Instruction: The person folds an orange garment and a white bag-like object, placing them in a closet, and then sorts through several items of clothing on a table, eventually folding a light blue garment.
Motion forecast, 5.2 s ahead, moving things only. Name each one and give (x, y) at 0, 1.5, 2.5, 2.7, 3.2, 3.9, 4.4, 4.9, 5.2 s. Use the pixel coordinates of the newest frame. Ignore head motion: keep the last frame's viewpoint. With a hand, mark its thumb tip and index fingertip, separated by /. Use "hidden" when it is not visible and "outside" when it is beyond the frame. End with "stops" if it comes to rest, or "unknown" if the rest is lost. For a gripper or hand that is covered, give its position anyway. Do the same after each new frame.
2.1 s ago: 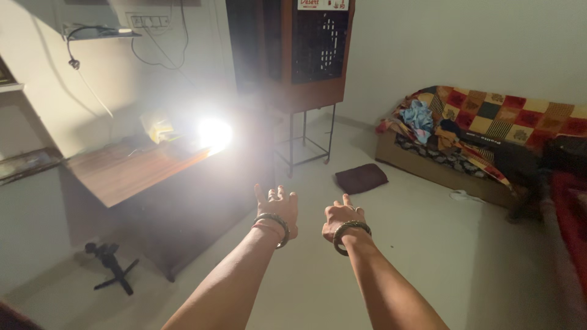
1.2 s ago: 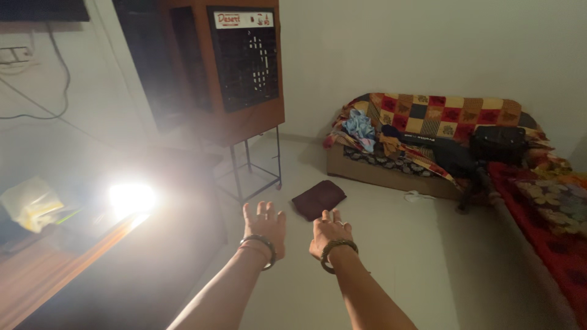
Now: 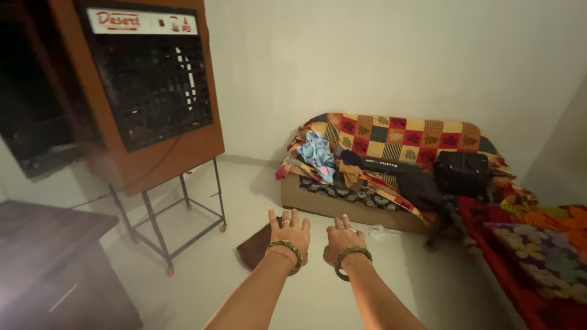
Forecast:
left hand: (299, 256)/(302, 220) (327, 141)/(325, 139) (313, 125)/(312, 118) (313, 126)/(312, 118) (317, 121)/(316, 116) (317, 130)/(316, 127) (313, 145)/(312, 144) (313, 155)/(310, 155) (313, 152)/(312, 153)
right hand: (334, 249)/(331, 232) (349, 143)/(350, 139) (335, 122)/(332, 117) (334, 122)/(332, 120) (333, 119)/(332, 118) (325, 127)/(325, 124) (321, 141)/(321, 141) (319, 154)/(321, 152) (318, 153)/(322, 151)

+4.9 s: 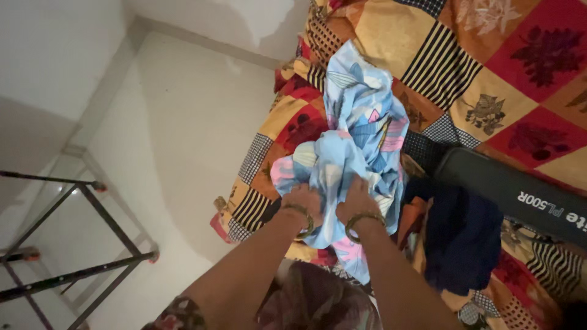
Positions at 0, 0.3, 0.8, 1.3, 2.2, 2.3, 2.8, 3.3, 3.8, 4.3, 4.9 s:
light blue floral garment: (349, 156) (349, 156) (362, 163) (369, 189) (428, 171) (431, 161) (468, 176) (540, 200) (516, 154) (568, 150) outside
left hand: (320, 216)/(312, 195) (322, 202)/(321, 197) (340, 194)/(328, 174) (407, 198)/(402, 175) outside/(537, 122) (433, 235)/(414, 109) unknown
right hand: (345, 204)/(359, 176) (338, 207)/(363, 176) (331, 231)/(353, 166) (385, 204)/(391, 183) unknown

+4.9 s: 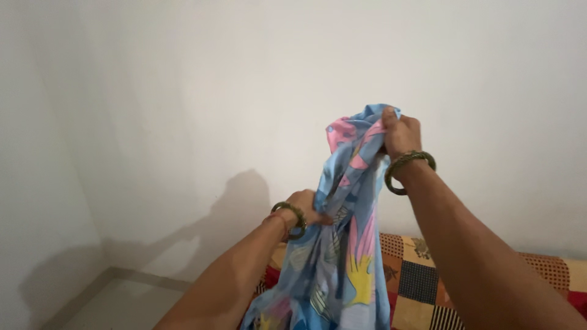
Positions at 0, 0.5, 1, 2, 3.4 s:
light blue floral garment: (341, 234) (343, 231) (343, 216) (375, 249) (361, 231)
left hand: (332, 224)/(323, 211) (283, 165)/(280, 173) (288, 131)/(285, 146) (364, 162)/(358, 177) (292, 158)/(296, 152)
right hand: (387, 108)/(379, 129) (434, 119)/(434, 138) (442, 94)/(430, 107) (401, 130)/(386, 146) (418, 168)/(426, 161)

